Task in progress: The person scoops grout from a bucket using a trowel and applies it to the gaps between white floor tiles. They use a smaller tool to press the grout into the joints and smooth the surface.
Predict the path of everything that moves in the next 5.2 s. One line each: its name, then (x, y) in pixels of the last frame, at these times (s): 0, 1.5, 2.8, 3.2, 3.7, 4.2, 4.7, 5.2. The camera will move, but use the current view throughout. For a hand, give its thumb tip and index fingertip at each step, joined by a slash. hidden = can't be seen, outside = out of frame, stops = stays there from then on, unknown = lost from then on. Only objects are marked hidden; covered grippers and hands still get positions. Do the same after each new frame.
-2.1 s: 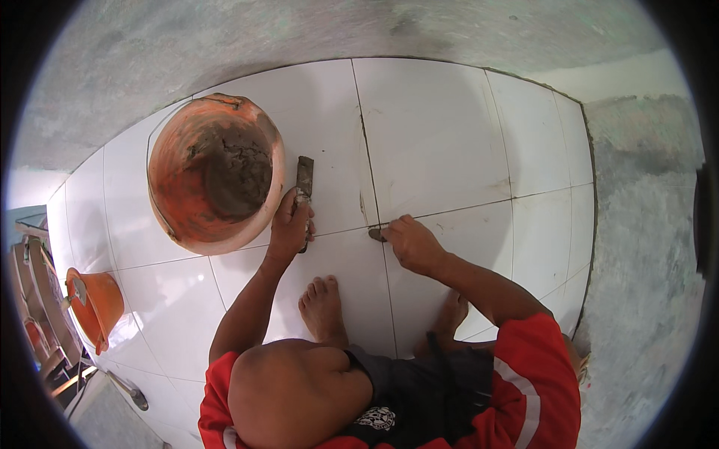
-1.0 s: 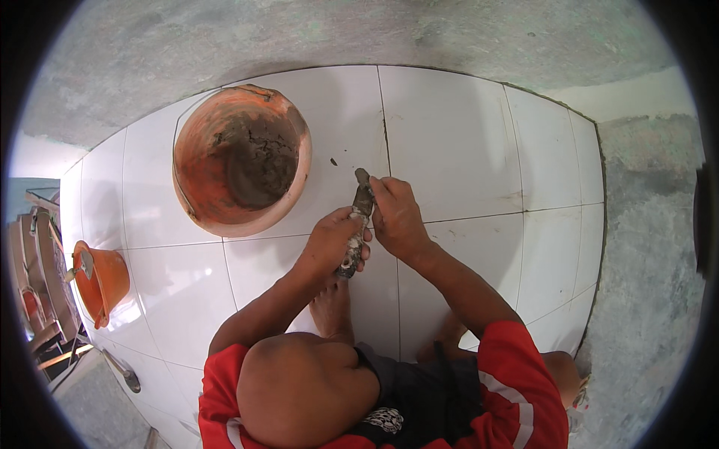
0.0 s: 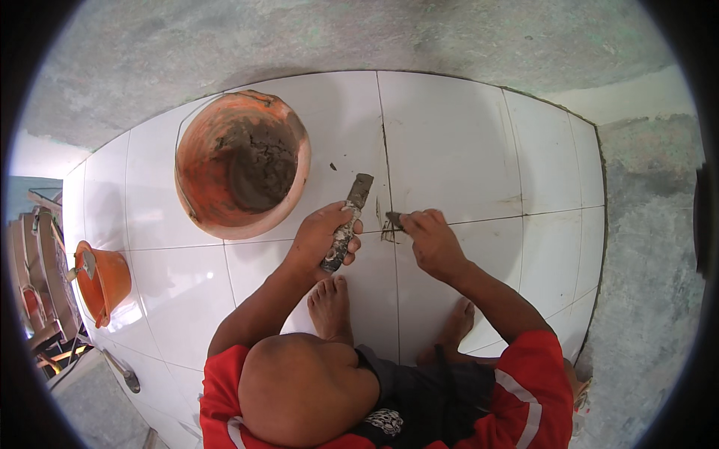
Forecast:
narrow metal putty knife: (349, 214) (327, 212) (324, 211) (326, 211) (328, 209) (327, 211) (326, 218) (337, 212)
small dark grout spreader: (397, 220) (385, 95) (374, 109) (376, 128) (371, 152) (386, 100) (390, 103) (406, 187)
left hand: (351, 213)/(358, 215) (326, 225)/(329, 225) (322, 223)/(325, 222) (323, 225)/(324, 228) (324, 224)/(326, 227) (324, 226)/(327, 226) (324, 229)/(329, 220) (338, 220)/(343, 219)
right hand: (419, 233)/(404, 211) (391, 105)/(390, 103) (389, 115)/(381, 108) (394, 134)/(381, 128) (387, 159)/(377, 148) (401, 108)/(386, 100) (405, 113)/(396, 107) (411, 194)/(405, 183)

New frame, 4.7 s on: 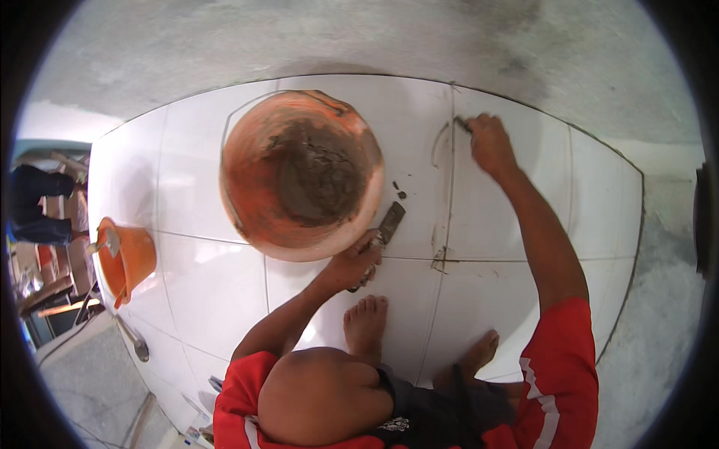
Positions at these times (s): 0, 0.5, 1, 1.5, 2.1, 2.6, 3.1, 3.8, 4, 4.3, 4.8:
narrow metal putty knife: (381, 237) (395, 237) (406, 249) (414, 247) (411, 256) (420, 251) (383, 231) (366, 229) (369, 230) stops
small dark grout spreader: (464, 125) (467, 220) (436, 215) (426, 205) (440, 240) (461, 234) (474, 150) (443, 158) (464, 143) (443, 90) (461, 112)
left hand: (377, 250)/(382, 239) (396, 246)/(400, 244) (412, 255)/(417, 244) (416, 249)/(423, 246) (411, 252)/(418, 253) (418, 257)/(425, 251) (383, 242)/(386, 240) (365, 242)/(369, 229) (366, 241)/(368, 245) stops
right hand: (478, 139)/(469, 130) (471, 228)/(467, 215) (442, 228)/(444, 210) (440, 234)/(433, 212) (446, 261)/(441, 238) (470, 244)/(457, 226) (480, 162)/(477, 150) (455, 171)/(450, 161) (468, 152)/(466, 143) (448, 106)/(445, 99) (474, 123)/(465, 113)

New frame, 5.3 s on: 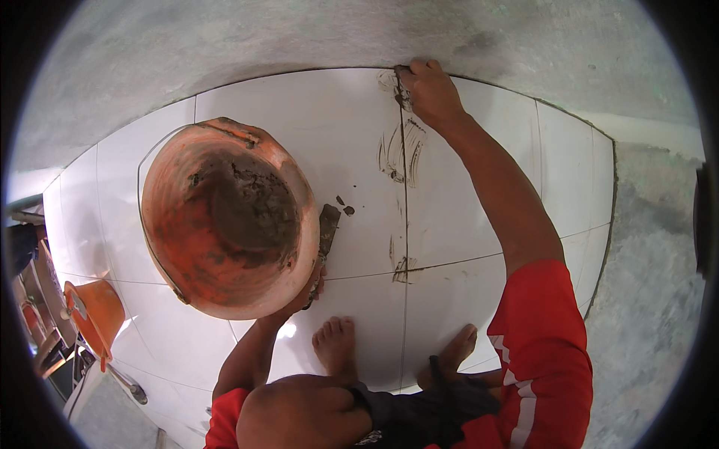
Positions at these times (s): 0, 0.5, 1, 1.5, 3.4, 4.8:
small dark grout spreader: (402, 73) (402, 81) (403, 95) (396, 72) (399, 81) (424, 93)
left hand: (320, 266)/(321, 267) (320, 263)/(323, 264) (321, 262)/(322, 265) (319, 261)/(323, 257) (313, 261)/(320, 271) (313, 253)/(316, 247)
right hand: (418, 88)/(410, 82) (421, 94)/(405, 82) (421, 117)/(403, 100) (415, 81)/(402, 72) (414, 94)/(407, 88) (431, 104)/(429, 95)

